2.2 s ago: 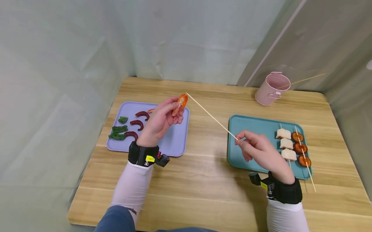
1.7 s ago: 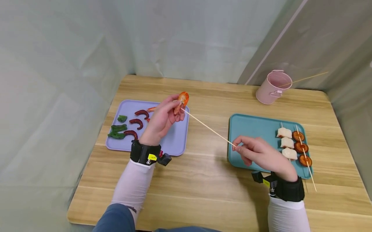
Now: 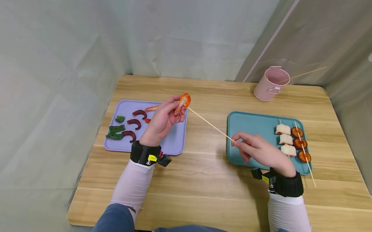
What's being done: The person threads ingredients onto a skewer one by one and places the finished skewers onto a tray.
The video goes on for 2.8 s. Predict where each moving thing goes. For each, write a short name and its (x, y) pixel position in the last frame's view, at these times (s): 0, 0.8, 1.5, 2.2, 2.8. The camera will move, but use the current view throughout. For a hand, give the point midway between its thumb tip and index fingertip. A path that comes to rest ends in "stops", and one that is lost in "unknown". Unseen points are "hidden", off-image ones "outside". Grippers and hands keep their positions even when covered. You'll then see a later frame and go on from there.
wooden skewer: (211, 124) (210, 123) (203, 116) (201, 112) (210, 107)
orange shrimp: (185, 100) (187, 101) (205, 113) (214, 120) (221, 115)
left hand: (175, 99) (177, 100) (192, 115) (203, 123) (167, 112)
right hand: (228, 144) (227, 144) (216, 140) (213, 137) (220, 132)

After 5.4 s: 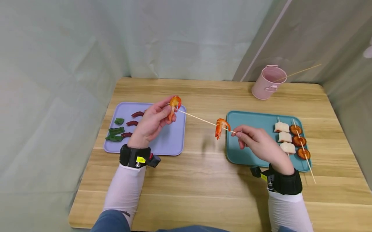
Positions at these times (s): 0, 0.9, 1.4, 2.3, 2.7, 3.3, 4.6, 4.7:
wooden skewer: (206, 122) (206, 123) (200, 123) (196, 121) (197, 120) (201, 119) (204, 120) (204, 120)
orange shrimp: (221, 125) (220, 125) (213, 125) (208, 124) (210, 123) (214, 122) stops
orange shrimp: (175, 104) (182, 105) (197, 115) (198, 114) (200, 114) (201, 115) (201, 120) (201, 120)
left hand: (167, 101) (173, 108) (188, 117) (189, 115) (190, 114) (190, 115) (146, 109) (147, 110)
right hand: (229, 135) (226, 136) (220, 135) (213, 138) (215, 137) (218, 134) stops

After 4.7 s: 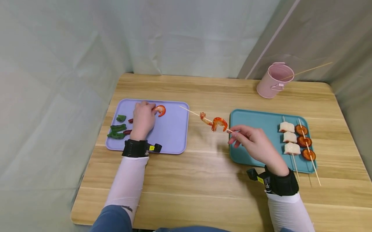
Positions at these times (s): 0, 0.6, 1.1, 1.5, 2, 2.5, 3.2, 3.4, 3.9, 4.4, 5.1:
orange shrimp: (219, 122) (220, 122) (221, 122) (221, 123) (218, 126) (214, 129) (218, 126) (219, 125) (220, 125) (223, 122) (222, 121)
orange shrimp: (160, 110) (162, 106) (178, 98) (180, 98) (180, 97) (179, 96) (183, 101) (184, 100) (185, 99) (185, 101) (186, 111)
left hand: (149, 107) (152, 106) (169, 102) (170, 102) (169, 101) (168, 100) (171, 104) (172, 105) (173, 106) (175, 107) (179, 110)
right hand: (225, 133) (226, 133) (227, 131) (227, 131) (224, 135) (219, 141) (226, 133) (227, 131) (228, 131) stops

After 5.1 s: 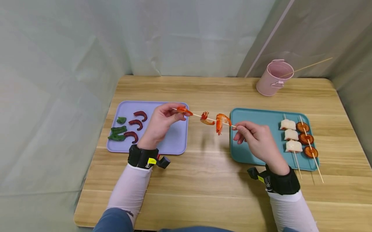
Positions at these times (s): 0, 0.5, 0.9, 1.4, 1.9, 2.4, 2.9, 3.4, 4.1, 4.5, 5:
wooden skewer: (206, 119) (208, 119) (209, 114) (206, 121) (205, 122) (205, 121) (208, 120) (243, 109) (270, 121) (277, 133) (280, 139)
orange shrimp: (221, 121) (223, 120) (222, 121) (220, 125) (218, 126) (217, 126) (219, 127) (248, 121) (271, 130) (277, 138) (279, 144)
orange shrimp: (206, 119) (208, 118) (208, 118) (206, 126) (205, 125) (203, 124) (207, 124) (238, 111) (264, 121) (270, 129) (273, 135)
orange shrimp: (184, 111) (186, 110) (195, 112) (190, 117) (191, 121) (190, 119) (194, 116) (230, 99) (261, 110) (267, 119) (271, 124)
left hand: (178, 110) (181, 113) (186, 108) (196, 120) (199, 122) (198, 120) (194, 119) (192, 115) (187, 112) stops
right hand: (229, 128) (230, 128) (230, 129) (228, 131) (227, 132) (226, 133) (228, 135) (252, 134) (269, 143) (275, 149) (277, 155)

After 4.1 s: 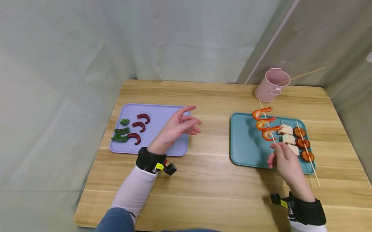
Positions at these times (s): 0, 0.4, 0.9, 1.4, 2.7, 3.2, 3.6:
wooden skewer: (268, 124) (275, 136) (278, 141) (276, 144) (273, 145) (274, 149) (274, 149)
orange shrimp: (269, 133) (275, 140) (277, 146) (276, 149) (273, 152) stops
orange shrimp: (263, 124) (268, 132) (271, 137) (270, 140) stops
orange shrimp: (259, 113) (266, 122) (269, 128) (268, 131) stops
right hand: (268, 145) (274, 152) (275, 158) (273, 161) (275, 161) (306, 97) (308, 73)

